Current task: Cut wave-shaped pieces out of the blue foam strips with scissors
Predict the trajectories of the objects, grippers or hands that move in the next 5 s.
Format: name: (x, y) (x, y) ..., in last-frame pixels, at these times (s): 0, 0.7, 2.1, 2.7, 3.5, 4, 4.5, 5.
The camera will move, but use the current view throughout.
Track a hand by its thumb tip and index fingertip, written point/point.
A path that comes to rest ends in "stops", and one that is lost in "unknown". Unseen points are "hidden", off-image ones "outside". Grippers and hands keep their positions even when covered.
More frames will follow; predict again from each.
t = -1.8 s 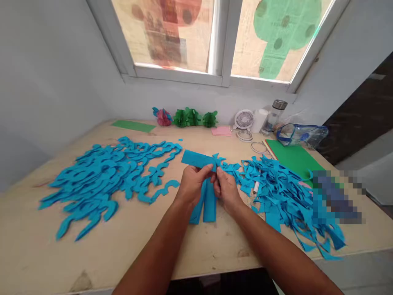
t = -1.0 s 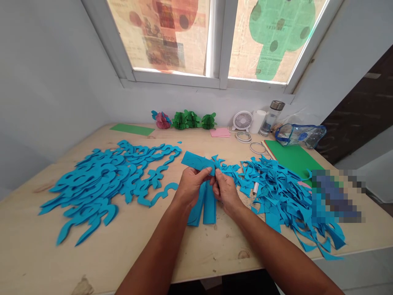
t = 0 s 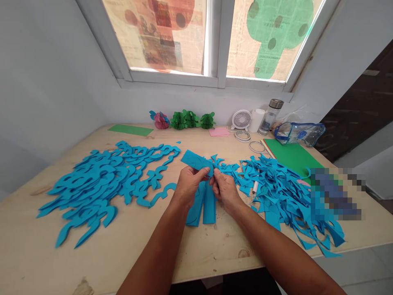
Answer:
blue foam strip: (198, 161) (200, 160) (204, 160) (206, 160) (207, 161) (209, 162) stops

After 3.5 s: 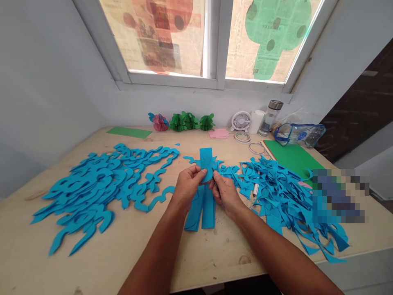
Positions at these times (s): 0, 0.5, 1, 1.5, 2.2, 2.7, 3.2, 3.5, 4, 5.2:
blue foam strip: (206, 164) (208, 165) (210, 166) (210, 166) (211, 167) (207, 175) (205, 167) stops
left hand: (211, 172)/(205, 177) (211, 171)/(205, 177) (211, 171)/(205, 176) (210, 171)/(206, 176) (212, 173)/(207, 176) (211, 172)/(204, 174) (208, 170)/(199, 172) (214, 173)/(204, 173) (216, 176)/(211, 176) (215, 172)/(210, 181)

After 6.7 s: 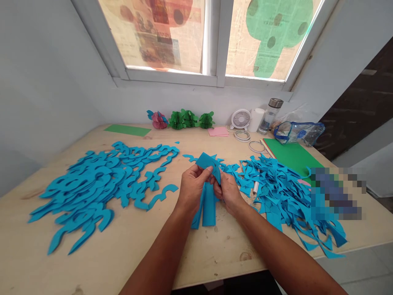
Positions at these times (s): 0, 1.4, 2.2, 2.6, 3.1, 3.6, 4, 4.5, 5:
blue foam strip: (210, 165) (209, 167) (210, 170) (211, 171) (209, 174) (209, 175) (208, 177) stops

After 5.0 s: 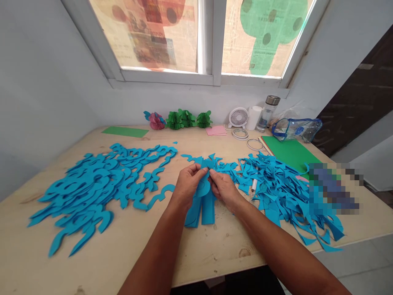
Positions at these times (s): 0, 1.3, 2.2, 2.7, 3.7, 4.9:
blue foam strip: (204, 178) (204, 179) (205, 181) (204, 183) (203, 184) (200, 188)

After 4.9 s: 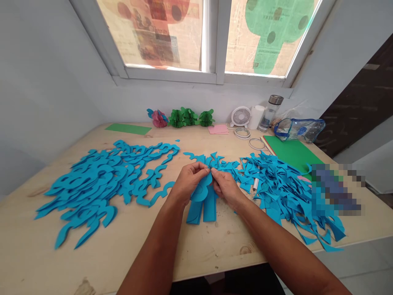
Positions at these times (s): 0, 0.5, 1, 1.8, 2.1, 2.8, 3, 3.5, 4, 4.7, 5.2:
blue foam strip: (203, 185) (201, 176) (199, 165) (200, 159) stops
small dark scissors: (211, 174) (213, 168) (218, 169) (214, 170) (215, 170) (215, 170) (215, 170) (214, 170) (214, 170) (213, 170) (211, 172)
left hand: (213, 172)/(210, 174) (207, 164)/(203, 167) (202, 160)/(196, 161) (207, 162)/(205, 162) (210, 164)/(208, 165) (211, 164)/(208, 165) (209, 163)/(208, 167) (207, 161)/(208, 165) (208, 162)/(208, 164) (206, 162)/(205, 166) (206, 161)/(203, 164)

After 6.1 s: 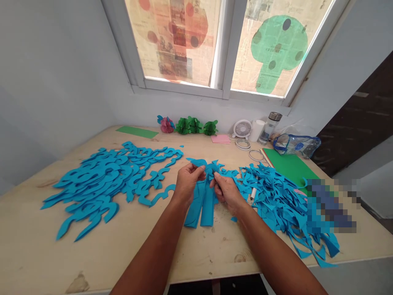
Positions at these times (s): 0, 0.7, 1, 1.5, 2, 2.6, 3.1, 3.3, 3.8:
blue foam strip: (204, 166) (212, 164) (214, 165) (213, 166) (212, 168) (210, 172) (205, 175) (205, 175) (208, 176)
left hand: (207, 168)/(203, 171) (213, 169)/(206, 171) (214, 170)/(207, 172) (215, 170)/(209, 172) (214, 169)/(209, 172) stops

